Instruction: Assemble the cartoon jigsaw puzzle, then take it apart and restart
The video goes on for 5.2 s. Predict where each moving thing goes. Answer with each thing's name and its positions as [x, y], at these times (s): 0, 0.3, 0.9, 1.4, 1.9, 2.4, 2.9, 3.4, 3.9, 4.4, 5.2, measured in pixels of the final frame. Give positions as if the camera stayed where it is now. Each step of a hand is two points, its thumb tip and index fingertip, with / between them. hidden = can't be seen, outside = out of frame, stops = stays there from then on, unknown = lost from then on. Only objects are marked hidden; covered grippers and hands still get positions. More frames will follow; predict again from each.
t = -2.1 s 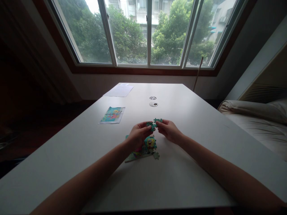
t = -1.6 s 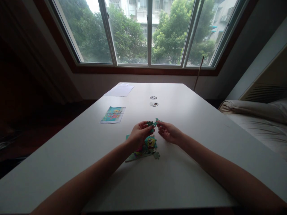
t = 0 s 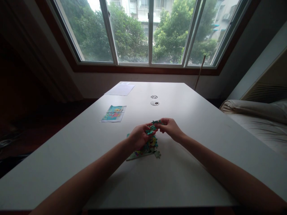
cartoon jigsaw puzzle: [144, 149] [144, 149] [144, 149] [144, 149] [144, 149] [144, 149] [144, 149] [144, 149] [144, 149] [144, 149] [137, 146]
bunch of loose puzzle pieces: [152, 128] [152, 129] [151, 129] [151, 129] [151, 129] [147, 124] [133, 114] [134, 117] [135, 118] [133, 117] [130, 118]
left hand: [151, 130]/[154, 124] [153, 127]/[154, 125] [153, 127]/[154, 125] [153, 126]/[151, 126] [152, 128]/[152, 125] [145, 126]/[150, 119] [133, 109]/[134, 107] [131, 120]/[133, 113] [132, 120]/[133, 118] [132, 118]/[133, 117] [134, 147]/[133, 134]
right hand: [155, 125]/[158, 127] [154, 126]/[156, 128] [156, 123]/[156, 124] [154, 123]/[157, 126] [156, 125]/[156, 124] [149, 121]/[150, 119] [133, 113]/[134, 109] [140, 113]/[136, 109] [137, 121]/[134, 113] [137, 120]/[136, 115] [139, 121]/[138, 120]

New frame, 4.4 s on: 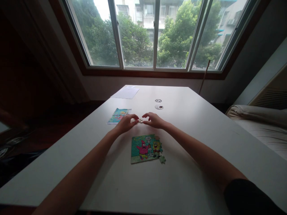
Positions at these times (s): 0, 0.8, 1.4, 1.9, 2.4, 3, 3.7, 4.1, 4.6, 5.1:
cartoon jigsaw puzzle: [146, 148] [144, 150] [139, 148] [139, 148] [139, 148] [139, 148] [139, 148] [139, 148] [140, 148] [143, 150]
bunch of loose puzzle pieces: [139, 121] [137, 122] [137, 122] [138, 123] [138, 124] [139, 125] [134, 126] [137, 124] stops
single green puzzle piece: [163, 159] [163, 159] [162, 158] [152, 128] [147, 122] [147, 122] hidden hidden [147, 123] [147, 123]
left hand: [138, 122]/[139, 121] [141, 151]/[139, 138] [136, 126]/[137, 120] [142, 123]/[142, 120] unknown
right hand: [143, 124]/[142, 119] [145, 125]/[144, 123] [166, 167]/[163, 157] [152, 131]/[152, 128] [147, 124]/[146, 122] [147, 123]/[146, 121] [137, 133]/[136, 130] [142, 123]/[141, 123] [154, 153]/[150, 137] [154, 151]/[147, 132]

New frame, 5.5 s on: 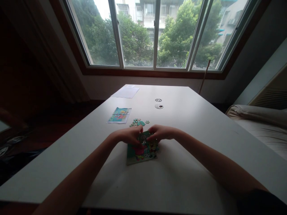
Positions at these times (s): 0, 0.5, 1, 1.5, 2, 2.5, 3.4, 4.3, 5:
small green puzzle fragment: hidden [150, 128] [146, 124] [148, 120] [149, 119] [150, 120] [144, 118] [148, 124] [148, 124]
left hand: [141, 148]/[142, 136] [144, 143]/[146, 134] [147, 128]/[145, 129] [147, 123]/[147, 122] [148, 123]/[147, 121] [150, 122]/[149, 120] [143, 116]/[142, 115] [146, 137]/[146, 134] [145, 133]/[144, 130]
right hand: [148, 142]/[148, 140] [153, 134]/[149, 133] [150, 130]/[149, 128] [150, 119]/[150, 121] [152, 119]/[153, 120] [149, 122]/[151, 121] [146, 117]/[146, 117] [158, 146]/[152, 132] [152, 132]/[149, 129]

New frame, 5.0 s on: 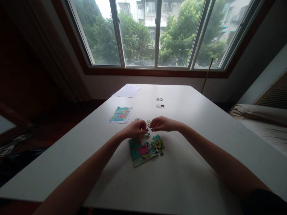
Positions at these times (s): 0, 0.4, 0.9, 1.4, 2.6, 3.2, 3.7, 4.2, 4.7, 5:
yellow-green SpongeBob puzzle section: [157, 144] [157, 144] [157, 144] [156, 142] [156, 131] [152, 126] [152, 125] stops
left hand: [146, 132]/[145, 130] [143, 128]/[142, 126] [139, 124]/[137, 123] [150, 145]/[144, 142] [153, 130]/[152, 131] [155, 128]/[154, 127] [153, 127]/[153, 124] stops
right hand: [153, 131]/[150, 129] [150, 138]/[147, 132] [155, 132]/[153, 127] [161, 150]/[154, 137] [154, 127]/[152, 125] [152, 123]/[152, 121] [151, 123]/[152, 122] [151, 123]/[153, 120] [152, 121]/[151, 119] [151, 121]/[151, 119]

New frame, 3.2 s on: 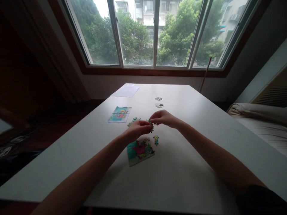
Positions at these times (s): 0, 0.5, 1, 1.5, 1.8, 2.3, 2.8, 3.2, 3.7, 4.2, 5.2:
bunch of loose puzzle pieces: [135, 120] [135, 120] [135, 120] [135, 120] [135, 120] [135, 120] [135, 120] [135, 120] [135, 120] [146, 125] [141, 124]
yellow-green SpongeBob puzzle section: [151, 125] [151, 125] [152, 124] [150, 124] [151, 123] [147, 119] [148, 122] [147, 121] [148, 124] hidden hidden
left hand: [153, 127]/[153, 126] [152, 126]/[151, 123] [151, 124]/[153, 122] [150, 125]/[151, 122] [151, 125]/[152, 121] [147, 120]/[147, 118] [142, 123]/[143, 122] [147, 120]/[147, 120] [141, 123]/[141, 121] [143, 127]/[141, 127] [137, 122]/[135, 122]
right hand: [151, 122]/[150, 121] [150, 122]/[150, 121] [150, 122]/[152, 120] [150, 120]/[149, 118] [150, 120]/[150, 118] [149, 123]/[149, 118] [152, 123]/[152, 121] [150, 121]/[149, 120] [154, 125]/[152, 123] [159, 144]/[157, 139] [151, 125]/[149, 123]

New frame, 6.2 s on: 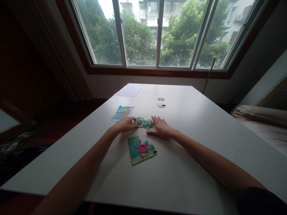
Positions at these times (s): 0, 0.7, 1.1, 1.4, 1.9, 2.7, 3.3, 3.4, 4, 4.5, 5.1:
cartoon jigsaw puzzle: [142, 150] [142, 150] [141, 150] [151, 151] [153, 151] [151, 151] [138, 150] stops
pink-green Patrick puzzle section: hidden hidden hidden hidden hidden hidden [156, 130] [156, 128] [154, 128] [143, 121] [133, 115]
left hand: [138, 126]/[136, 122] [135, 123]/[135, 120] [135, 127]/[131, 128] [142, 145]/[139, 139] [145, 149]/[143, 139] [148, 158]/[145, 144] [152, 135]/[150, 133] [156, 129]/[154, 129] [154, 127]/[157, 126] [144, 120]/[147, 117] [132, 113]/[135, 111]
right hand: [147, 134]/[151, 116] [139, 123]/[137, 115] [148, 158]/[146, 141] [161, 160]/[153, 142] [163, 160]/[154, 144] [161, 158]/[158, 150] [153, 129]/[156, 126] [153, 126]/[157, 124] [152, 123]/[153, 125] [146, 117]/[147, 119] [146, 115]/[141, 113]

